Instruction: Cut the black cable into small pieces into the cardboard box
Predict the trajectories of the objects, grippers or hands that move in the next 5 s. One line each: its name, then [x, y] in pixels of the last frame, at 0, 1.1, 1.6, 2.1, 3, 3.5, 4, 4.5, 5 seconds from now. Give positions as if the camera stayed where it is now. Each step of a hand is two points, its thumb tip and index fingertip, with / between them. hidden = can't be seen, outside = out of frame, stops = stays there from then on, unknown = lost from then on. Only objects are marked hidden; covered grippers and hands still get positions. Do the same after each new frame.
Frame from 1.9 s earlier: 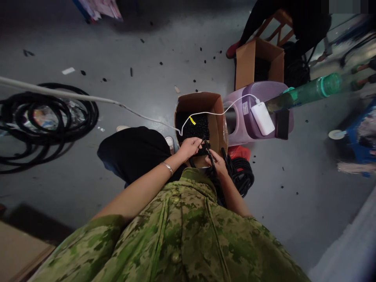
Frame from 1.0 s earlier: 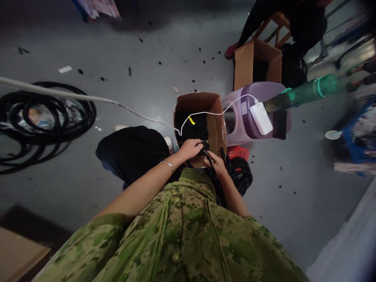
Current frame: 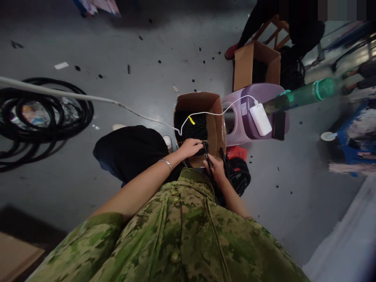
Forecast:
right hand: [203, 161]/[203, 154] [206, 154]/[202, 153] [205, 157]/[202, 159] stops

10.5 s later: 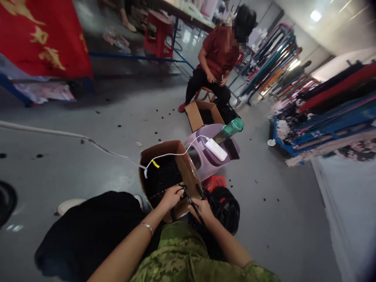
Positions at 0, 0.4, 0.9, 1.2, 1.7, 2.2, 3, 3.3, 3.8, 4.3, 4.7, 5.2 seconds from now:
black scissors: [193, 204] [190, 204] [191, 203] [189, 204] [187, 205] [186, 205] [185, 200] [188, 199] [187, 202] stops
left hand: [185, 190]/[183, 195] [183, 188]/[181, 191] [183, 187]/[183, 191] [182, 189]/[182, 193] [180, 192]/[182, 196] [178, 189]/[180, 193] [177, 189]/[179, 191] [185, 187]/[180, 195] [183, 188]/[181, 194] [181, 189]/[177, 193] [181, 190]/[177, 197] [184, 187]/[180, 193]
right hand: [189, 206]/[187, 204] [187, 206]/[185, 205] [187, 205]/[185, 206] [185, 207]/[183, 207] [183, 208]/[182, 206] [182, 205]/[180, 207] [181, 203]/[180, 202] [183, 202]/[181, 199] [184, 206]/[181, 204] [182, 205]/[179, 203] stops

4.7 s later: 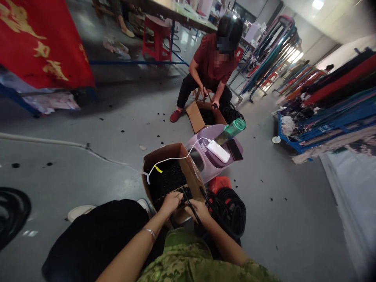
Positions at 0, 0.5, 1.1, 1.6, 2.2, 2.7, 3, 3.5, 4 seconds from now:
black cable: [182, 194] [180, 198] [175, 197] [176, 204] [162, 198] [167, 201] [164, 201] [171, 198] [170, 194]
handful of black cable pieces: hidden hidden hidden hidden hidden hidden [163, 183] [171, 177] [179, 149]
left hand: [185, 194]/[181, 201] [187, 190]/[184, 197] [181, 184]/[179, 191] [179, 188]/[179, 195] [167, 196]/[165, 194] [172, 197]/[170, 196] [169, 196]/[165, 199] [175, 196]/[174, 194] [174, 192]/[174, 192]
right hand: [186, 208]/[184, 205] [185, 206]/[183, 206] [181, 208]/[180, 208] [175, 205]/[176, 203] [171, 198]/[169, 201] [171, 178]/[173, 172] [159, 187]/[164, 179] [170, 171]/[169, 172] [180, 144]/[179, 143]

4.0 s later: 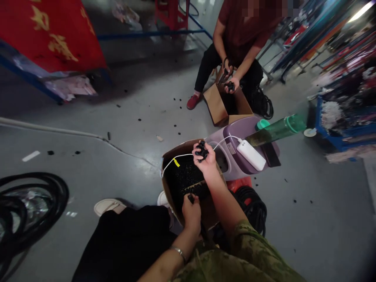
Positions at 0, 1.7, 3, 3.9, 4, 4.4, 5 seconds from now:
black scissors: hidden [207, 224] [210, 215] [210, 208] [210, 210] [211, 209] [210, 214]
black cable: [191, 199] hidden [198, 206] [190, 190] [190, 189] [191, 193] [190, 198]
right hand: [203, 144]/[202, 143] [207, 219]/[204, 212] [200, 218]/[203, 206] [202, 211]/[203, 198] [201, 213]/[203, 200] [204, 210]/[202, 197] [203, 218]/[204, 204]

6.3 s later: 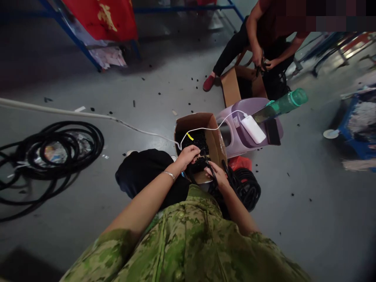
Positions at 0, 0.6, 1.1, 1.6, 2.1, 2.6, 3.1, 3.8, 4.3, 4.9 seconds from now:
left hand: [202, 150]/[199, 151] [202, 150]/[200, 152] [202, 151]/[201, 152] [200, 151]/[200, 152] [199, 153]/[198, 155] [201, 154]/[199, 155] [202, 154]/[200, 153] [201, 155]/[199, 159] [201, 155]/[200, 159] [200, 153]/[199, 155]
right hand: [206, 169]/[206, 162] [205, 166]/[204, 159] [206, 168]/[204, 160] [202, 168]/[201, 163] [201, 170]/[201, 165] [201, 163]/[199, 159] [201, 165]/[200, 162] [202, 167]/[201, 160] [202, 169]/[201, 164] [203, 165]/[200, 161]

